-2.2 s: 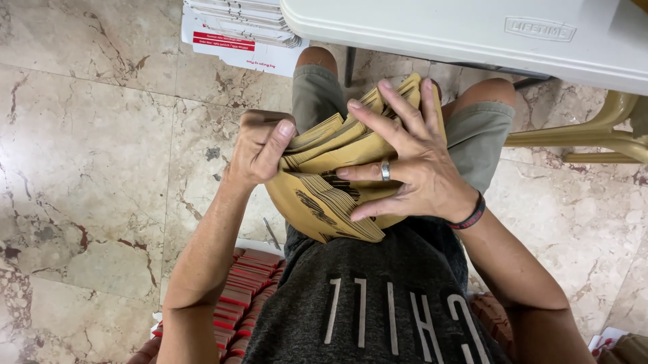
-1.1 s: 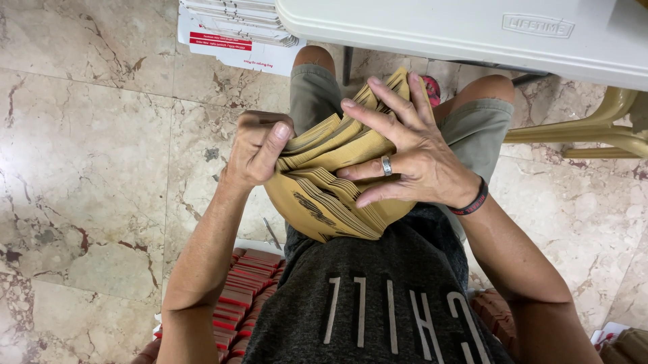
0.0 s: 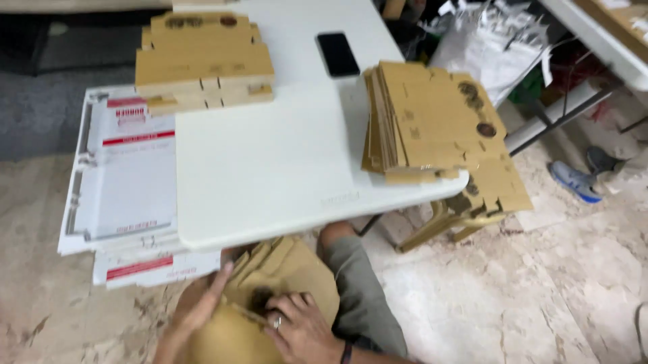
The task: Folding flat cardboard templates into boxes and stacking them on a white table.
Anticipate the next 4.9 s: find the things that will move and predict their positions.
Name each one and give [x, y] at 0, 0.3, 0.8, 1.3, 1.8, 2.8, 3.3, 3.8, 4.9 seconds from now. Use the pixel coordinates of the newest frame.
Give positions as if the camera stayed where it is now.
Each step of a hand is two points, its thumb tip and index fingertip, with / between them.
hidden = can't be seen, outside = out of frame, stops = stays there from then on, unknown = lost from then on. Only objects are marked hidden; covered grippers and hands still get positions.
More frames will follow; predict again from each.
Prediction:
thick bundle of brown cardboard templates: [283, 281] [282, 288] [264, 304] [263, 324] [254, 342] [287, 306] [247, 115] [253, 139] [247, 122]
thin bundle of brown cardboard templates: [235, 336] [229, 336] [383, 146] [440, 114] stops
left hand: [226, 265]/[223, 266] [238, 294]/[230, 270] [232, 296]/[225, 272] [240, 296]/[232, 269] [254, 317]/[254, 294] [255, 343]/[238, 308] [205, 114]/[214, 82] [212, 150]/[211, 73] [194, 145]/[162, 120]
right hand: [265, 327]/[269, 320] [281, 326]/[282, 323] [450, 137]/[449, 133] [426, 153]/[446, 119] [252, 346]/[219, 280] [288, 275]/[291, 258] [299, 132]/[299, 89] [313, 137]/[316, 101] [313, 112]/[316, 107]

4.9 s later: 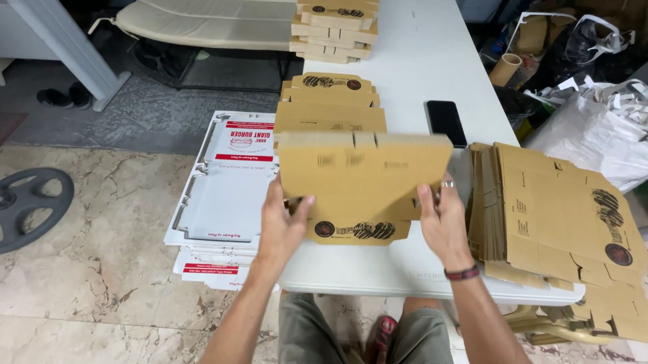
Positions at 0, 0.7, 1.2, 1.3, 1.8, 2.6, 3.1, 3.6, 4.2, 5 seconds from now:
thick bundle of brown cardboard templates: [361, 187] [339, 81] [334, 101] [336, 100] [336, 100] [374, 114] stops
thin bundle of brown cardboard templates: [565, 212] [565, 212] [565, 212] [565, 212] [565, 212] [565, 212] [545, 207] [541, 202] [540, 202] [523, 175]
left hand: [311, 197]/[290, 170] [303, 75]/[301, 74] [303, 87]/[283, 83] [310, 68]/[268, 48] [362, 63]/[333, 77] [427, 120]/[431, 104] [557, 271]/[521, 210] [563, 278]/[521, 217] [567, 262]/[513, 210] [438, 212]/[415, 171]
right hand: [424, 188]/[425, 182] [390, 68]/[394, 77] [385, 82]/[393, 95] [396, 75]/[403, 93] [332, 152]/[341, 164] [533, 212]/[542, 215] [596, 218]/[625, 237] [591, 213]/[596, 206] [575, 207]/[604, 206] [575, 173]/[569, 167]

